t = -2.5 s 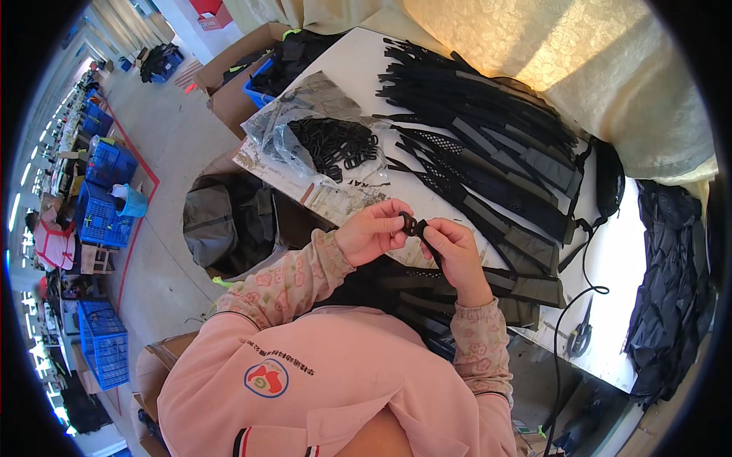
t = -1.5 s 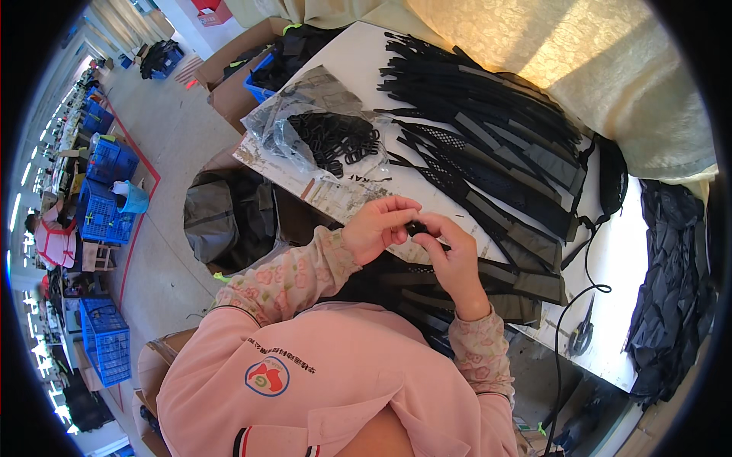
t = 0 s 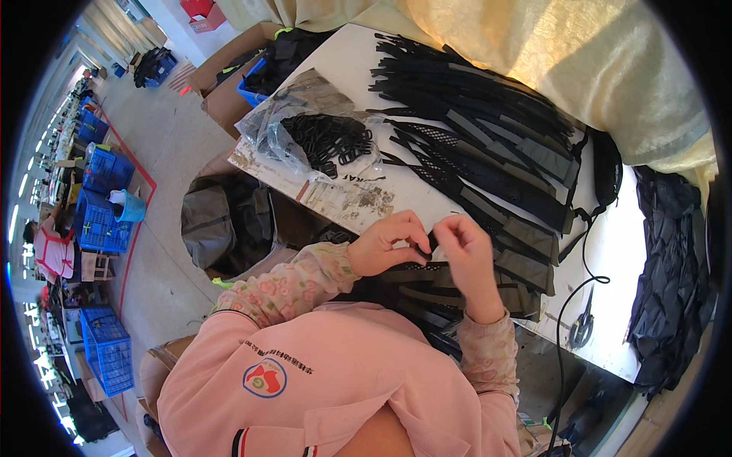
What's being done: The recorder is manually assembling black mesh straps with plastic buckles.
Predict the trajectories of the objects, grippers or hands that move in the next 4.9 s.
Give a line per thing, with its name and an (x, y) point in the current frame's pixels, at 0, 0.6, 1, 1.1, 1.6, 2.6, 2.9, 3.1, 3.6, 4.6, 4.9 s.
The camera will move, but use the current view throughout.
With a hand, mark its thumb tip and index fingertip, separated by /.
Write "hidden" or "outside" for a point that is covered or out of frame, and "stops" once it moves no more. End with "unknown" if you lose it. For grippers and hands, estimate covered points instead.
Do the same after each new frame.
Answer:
black mesh strap: (444, 267) (428, 270) (428, 270) (428, 270) (428, 270) (428, 270) hidden hidden hidden hidden hidden
black mesh strap: (469, 203) (477, 208) (478, 220) (476, 219) (482, 226) (491, 255) (488, 252) (487, 252) (486, 257) (489, 251) (488, 242)
black plastic buckle: hidden hidden hidden hidden (348, 139) (401, 221) (403, 217) (402, 219) (408, 219) (410, 215) (416, 215)
left hand: (421, 261)/(426, 250) (354, 238)/(344, 224) (342, 166)/(339, 154) (348, 168)/(347, 154) (351, 146)/(352, 142) (399, 206)/(411, 207) (400, 206)/(413, 206) (398, 208)/(414, 209) (405, 209)/(419, 207) (408, 203)/(416, 203) (419, 211)/(417, 209)
right hand: (441, 230)/(440, 232) (433, 188)/(436, 170) (433, 212)/(435, 200) (420, 207)/(421, 198) (414, 197)/(415, 193) (414, 231)/(411, 234) (414, 228)/(414, 221) (415, 230)/(415, 221) (413, 228)/(415, 226) (425, 227)/(420, 218) (420, 234)/(421, 225)

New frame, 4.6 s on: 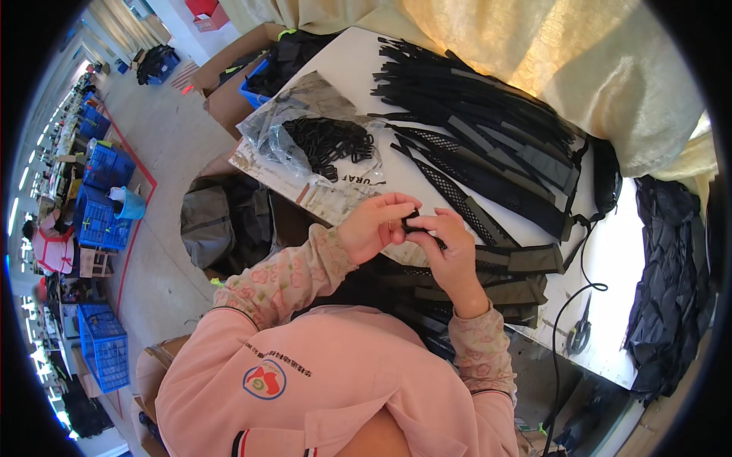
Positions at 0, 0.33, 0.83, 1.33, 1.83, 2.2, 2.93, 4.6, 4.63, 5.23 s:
black mesh strap: (487, 258) (486, 250) (484, 236) (488, 241) (438, 278) (438, 280) hidden hidden hidden hidden
black mesh strap: (462, 203) (462, 203) (462, 203) (462, 203) (462, 203) (469, 207) (478, 229) (494, 257) stops
black plastic buckle: (409, 221) (415, 221) (415, 238) (417, 239) (360, 242) (352, 242) hidden hidden hidden hidden
left hand: (408, 209)/(415, 209) (418, 217)/(417, 215) (420, 229)/(420, 223) (416, 254)/(423, 241) (361, 250)/(361, 243) (341, 244)/(330, 235) (361, 157)/(357, 142) (397, 202)/(405, 210) (398, 203)/(405, 210) (404, 215)/(409, 223)
right hand: (424, 233)/(420, 224) (419, 240)/(421, 231) (417, 238)/(436, 236) (435, 230)/(430, 230) (481, 286)/(489, 290) (461, 223)/(466, 220) (404, 189)/(406, 187) (412, 230)/(410, 224) (413, 231)/(411, 224) (416, 242)/(421, 238)

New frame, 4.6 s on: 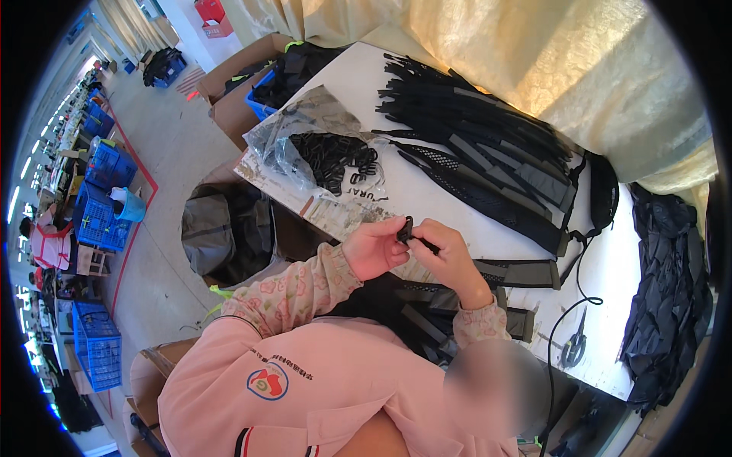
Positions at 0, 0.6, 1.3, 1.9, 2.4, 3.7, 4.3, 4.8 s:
black mesh strap: (492, 272) (496, 273) (487, 271) (488, 274) (487, 267) (456, 272) stops
black mesh strap: (483, 197) (483, 197) (483, 197) (483, 197) (483, 197) (483, 197) (492, 207) (467, 271)
black plastic buckle: (405, 231) (406, 243) (410, 231) (410, 233) (413, 234) (384, 263) hidden hidden
left hand: (400, 219)/(407, 226) (405, 230)/(411, 238) (407, 222)/(410, 233) (406, 221)/(409, 229) (419, 221)/(412, 223) (385, 281)/(387, 266) (416, 253)/(424, 246) (415, 243)/(426, 254)
right hand: (414, 246)/(412, 240) (417, 257)/(421, 253) (419, 242)/(420, 235) (418, 246)/(419, 238) (421, 243)/(425, 237) (473, 217)/(477, 211) (513, 227)/(511, 216) (491, 287)/(485, 283)

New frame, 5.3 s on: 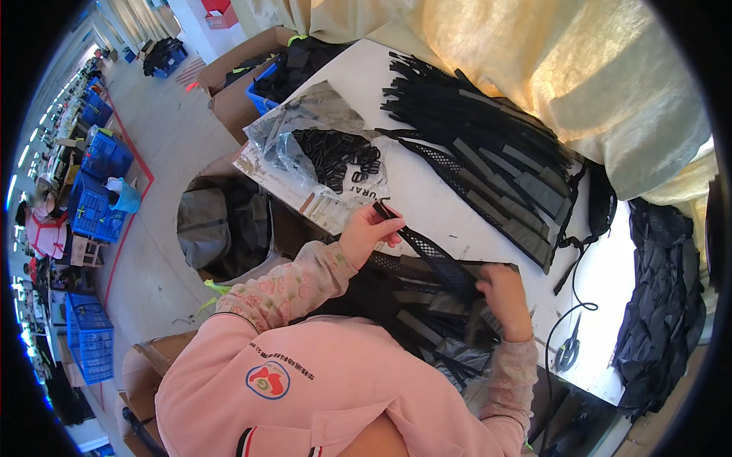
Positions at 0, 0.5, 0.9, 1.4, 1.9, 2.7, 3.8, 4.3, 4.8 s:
black plastic buckle: hidden hidden hidden (386, 209) (402, 230) (402, 236) (406, 236) (409, 235) (418, 243)
left hand: (400, 221)/(398, 219) (353, 173)/(351, 167) (361, 178)/(362, 170) (377, 201)/(385, 204) (396, 220)/(409, 224) (398, 224)/(403, 233) (404, 225)/(405, 233) (409, 222)/(408, 227) (419, 231)/(413, 229)
right hand: (475, 282)/(479, 273) (395, 235)/(395, 218) (391, 230)/(389, 219) (413, 230)/(408, 224) (412, 242)/(406, 238) (413, 246)/(410, 239) (417, 244)/(420, 239) (417, 243)/(416, 236) (419, 251)/(433, 245)

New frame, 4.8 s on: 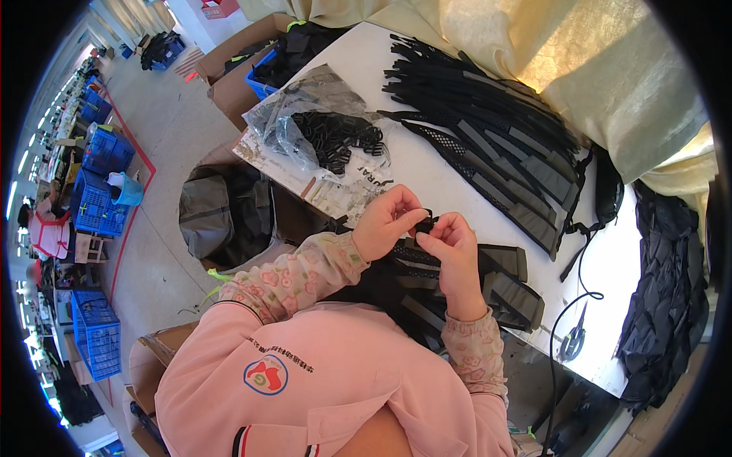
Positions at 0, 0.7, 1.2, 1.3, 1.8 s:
black mesh strap: (440, 258) (442, 260) (421, 251) (427, 252) (419, 240)
black mesh strap: (475, 176) (475, 176) (480, 178) (477, 183) (495, 222)
black plastic buckle: (422, 226) (427, 238) (347, 229) (338, 229) hidden
left hand: (423, 214)/(418, 212) (425, 251)/(428, 236) (353, 240)/(350, 233) (339, 239)/(335, 233) (360, 155)/(361, 144)
right hand: (423, 235)/(438, 229) (444, 226)/(444, 225) (479, 211)/(495, 188) (475, 229)/(492, 201) (451, 215)/(459, 200)

